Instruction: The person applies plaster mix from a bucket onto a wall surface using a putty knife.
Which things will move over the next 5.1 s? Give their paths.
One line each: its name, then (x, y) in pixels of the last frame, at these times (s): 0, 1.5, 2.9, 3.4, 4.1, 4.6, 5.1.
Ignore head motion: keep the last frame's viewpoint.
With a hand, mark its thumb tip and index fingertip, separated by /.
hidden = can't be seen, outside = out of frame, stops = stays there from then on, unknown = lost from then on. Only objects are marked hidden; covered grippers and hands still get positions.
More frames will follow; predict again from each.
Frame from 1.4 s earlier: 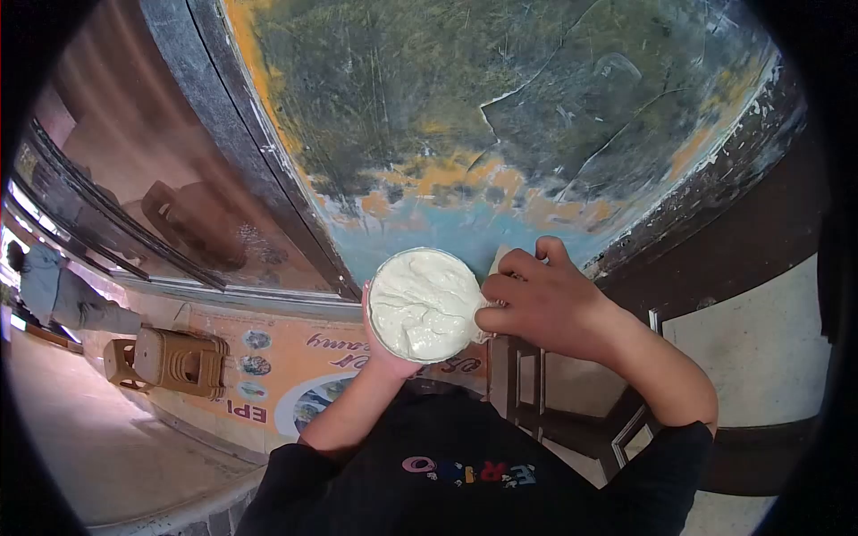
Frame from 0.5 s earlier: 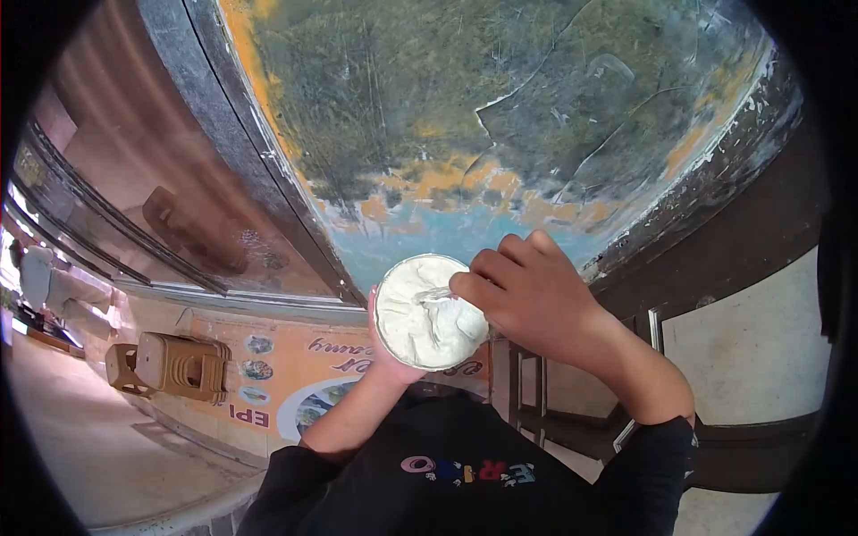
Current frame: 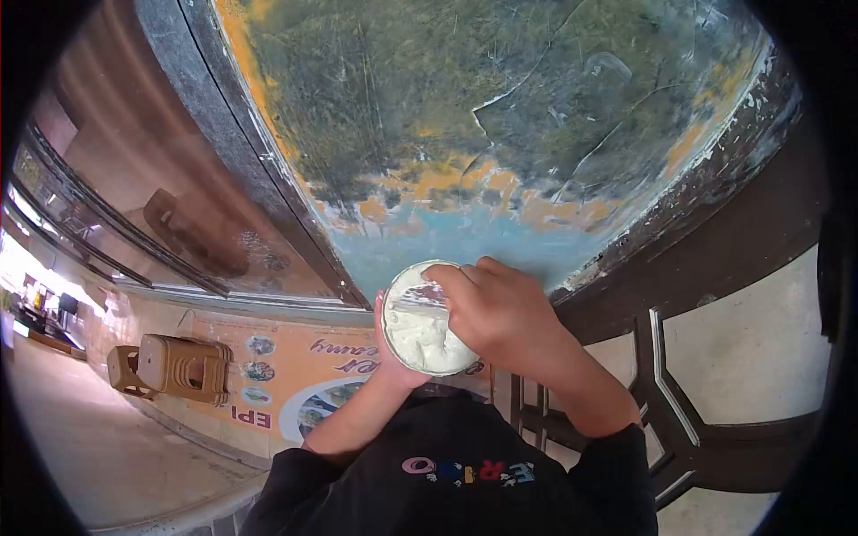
small round bucket of white plaster: (433, 319) (428, 330) (482, 328) (503, 335) (485, 332) (446, 317) (437, 306)
red putty knife: (426, 299) (413, 306) (482, 327) (505, 334) (481, 323) (429, 302) (418, 274)
left hand: (381, 291)/(435, 271) (380, 299)/(430, 281) (431, 299)/(486, 282) (459, 308)/(507, 289) (431, 304)/(483, 280) (402, 289)/(445, 266) (383, 286)/(433, 254)
right hand: (460, 314)/(435, 280) (447, 316)/(413, 276) (521, 340)/(503, 330) (539, 339)/(523, 330) (509, 322)/(494, 311) (453, 298)/(438, 281) (445, 272)/(433, 256)

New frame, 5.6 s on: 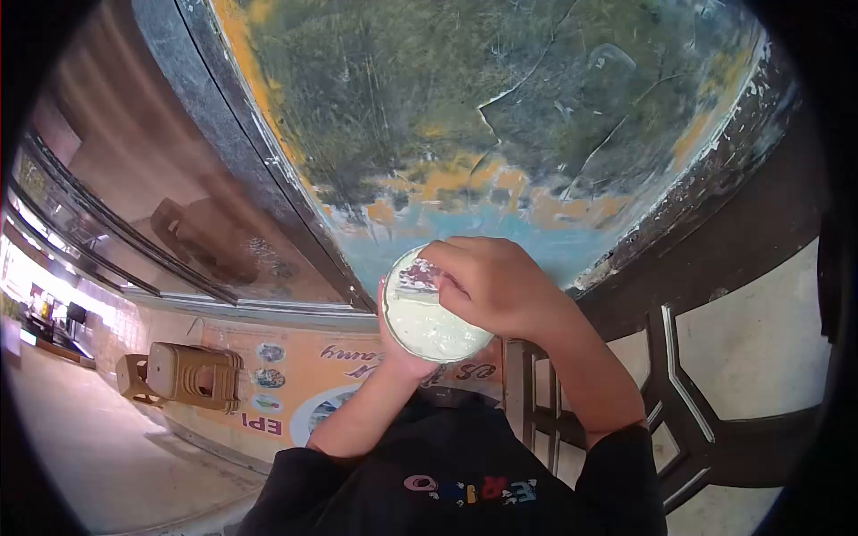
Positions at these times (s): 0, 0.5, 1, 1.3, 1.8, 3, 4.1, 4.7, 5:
small round bucket of white plaster: (438, 306) (439, 304) (440, 289) (459, 273) (496, 276) (478, 292) (445, 310) (406, 311) (413, 311)
red putty knife: (421, 280) (419, 273) (500, 238) (554, 222) (618, 177) (715, 28) outside (639, 96) (688, 93)
left hand: (383, 280)/(432, 256) (384, 276)/(435, 255) (380, 266)/(431, 242) (398, 250)/(458, 225) (441, 249)/(499, 224) (422, 269)/(473, 243) (389, 282)/(448, 261) (350, 282)/(415, 264) (352, 283)/(415, 265)
right hand: (446, 284)/(435, 263) (448, 277)/(434, 256) (523, 246)/(531, 230) (581, 233)/(580, 216) (642, 202)/(643, 178) (701, 71)/(709, 37) (657, 7)/(639, 11) (658, 126)/(651, 119) (707, 130)/(704, 124)

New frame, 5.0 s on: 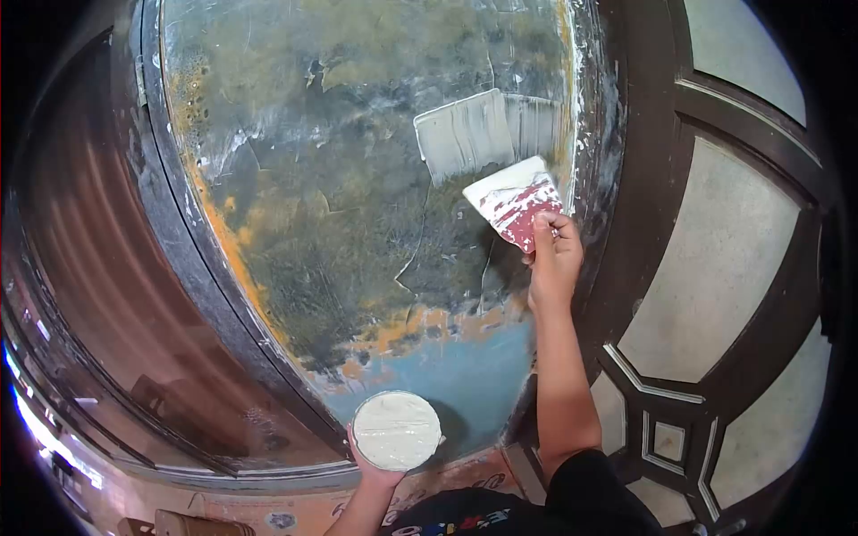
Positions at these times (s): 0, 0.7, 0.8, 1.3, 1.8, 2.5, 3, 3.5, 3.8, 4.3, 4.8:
small round bucket of white plaster: (397, 430) (438, 423) (439, 420) (439, 422) (422, 427) (399, 434) (397, 444) (395, 454) (401, 455) (407, 447) (434, 431)
red putty knife: (516, 202) (512, 235) (518, 230) (564, 112) (454, 186) (415, 226) (376, 165) (402, 221) (447, 169) (490, 116) (517, 252)
left hand: (345, 421)/(387, 397) (387, 418)/(424, 391) (388, 418)/(426, 389) (393, 418)/(426, 390) unknown
right hand: (536, 218)/(536, 214) (541, 242)/(530, 238) (548, 235)/(540, 237) (588, 145)/(583, 134) (477, 211)/(460, 203) (448, 244)/(430, 240) (403, 188)/(381, 173) (437, 238)/(416, 234) (474, 196)/(454, 185) (512, 152)/(496, 136) (541, 271)/(530, 260)

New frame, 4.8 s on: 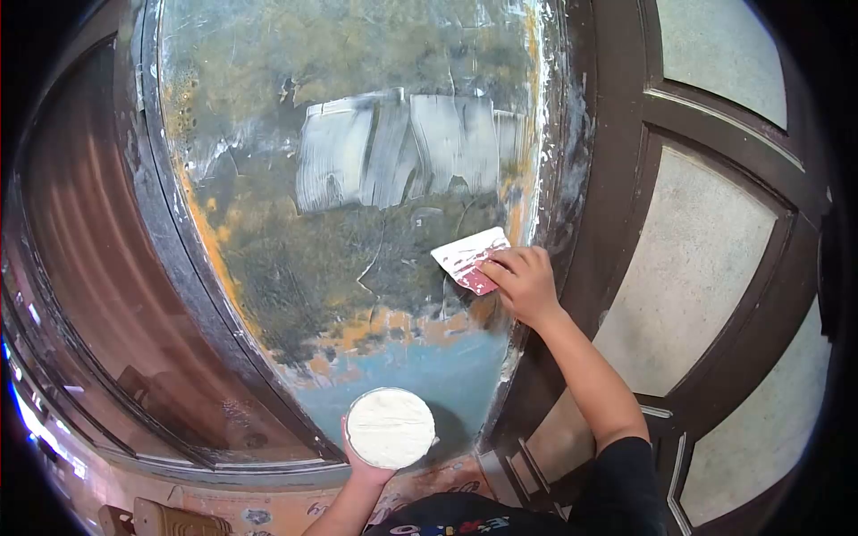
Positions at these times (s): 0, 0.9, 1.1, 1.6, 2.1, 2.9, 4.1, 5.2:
small round bucket of white plaster: (390, 427) (377, 423) (360, 413) (339, 420) (326, 428) (347, 427) (418, 404) (413, 413)
red putty knife: (472, 259) (378, 376) (392, 333) (325, 121) (318, 207) (438, 127) (484, 187) (486, 275)
left hand: (346, 414)/(389, 394) (329, 417)/(364, 390) (311, 410)/(351, 380) (293, 418)/(329, 390) (281, 423)/(316, 399) (302, 419)/(334, 398) (375, 394)/(414, 374) (369, 406)/(403, 385)
right hand: (496, 278)/(484, 267) (402, 384)/(387, 371) (411, 342)/(403, 322) (364, 144)/(342, 126) (351, 223)/(338, 213) (464, 161)/(448, 140) (499, 219)/(485, 203) (495, 297)/(486, 285)

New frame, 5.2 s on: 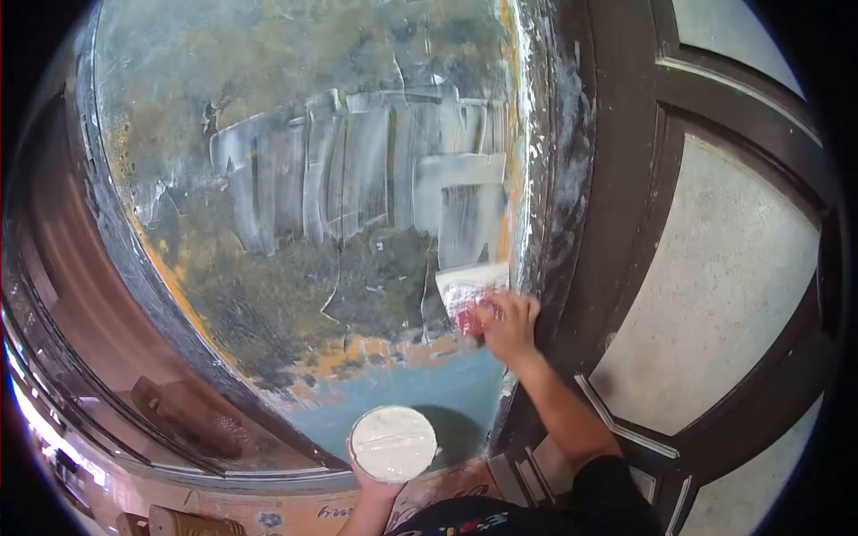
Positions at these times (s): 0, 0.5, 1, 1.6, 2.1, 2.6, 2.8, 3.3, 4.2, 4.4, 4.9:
small round bucket of white plaster: (394, 444) (384, 445) (373, 446) (355, 460) (345, 472) (334, 471) (335, 469) (341, 462) (383, 462) (386, 460) (394, 465)
red putty knife: (472, 295) (467, 131) (445, 277) (407, 339) (441, 306) (420, 254) (426, 279) (448, 305) (474, 362) (478, 372) (476, 163)
left hand: (347, 436)/(384, 414) (341, 434)/(378, 414) (329, 437)/(368, 416) (312, 452)/(345, 432) (301, 464)/(335, 443) (293, 462)/(322, 442) (294, 461)/(325, 442) (300, 452)/(334, 435) (339, 451)/(374, 434) (341, 452)/(379, 434) (350, 460)/(381, 436)
right hand: (484, 319)/(470, 308) (494, 167)/(470, 141) (453, 308)/(445, 290) (419, 361)/(404, 353) (459, 318)/(463, 300) (430, 278)/(428, 266) (431, 299)/(421, 298) (454, 315)/(445, 321) (480, 374)/(476, 381) (491, 380)/(485, 380) (492, 205)/(472, 175)

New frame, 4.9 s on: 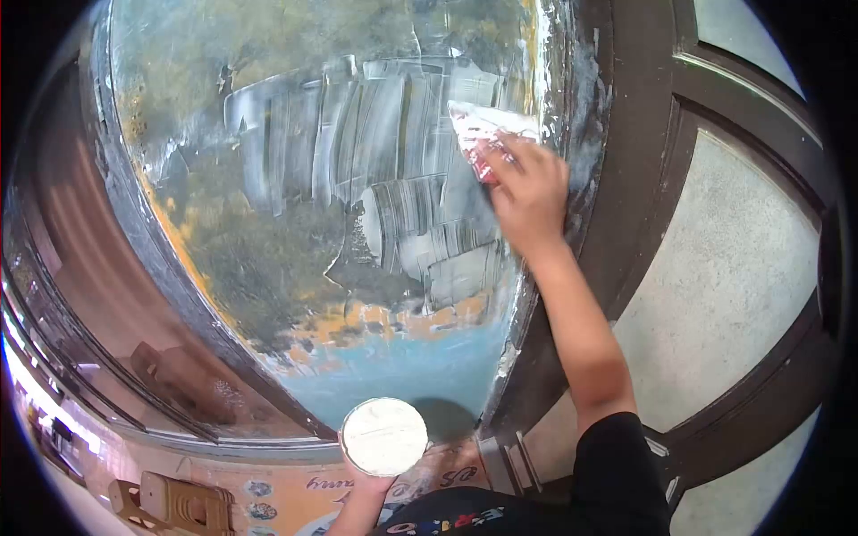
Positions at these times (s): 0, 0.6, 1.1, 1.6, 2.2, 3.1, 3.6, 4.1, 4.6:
small round bucket of white plaster: (385, 437) (403, 436) (375, 448) (353, 450) (338, 447) (317, 442) (308, 446) (307, 438) (284, 437)
red putty knife: (488, 135) (487, 141) (439, 313) (389, 289) (310, 153) (298, 264) (311, 339) (304, 254) (391, 263)
left hand: (341, 428)/(374, 406) (358, 427)/(395, 405) (328, 442)/(357, 419) (311, 445)/(342, 422) unknown
right hand: (501, 179)/(483, 146) (498, 189)/(477, 163) (441, 347)/(427, 340) (396, 322)/(377, 311) (324, 187)/(298, 175) (309, 298)/(295, 286) (333, 349)/(330, 334) (311, 254)/(348, 254) (398, 264)/(413, 266)

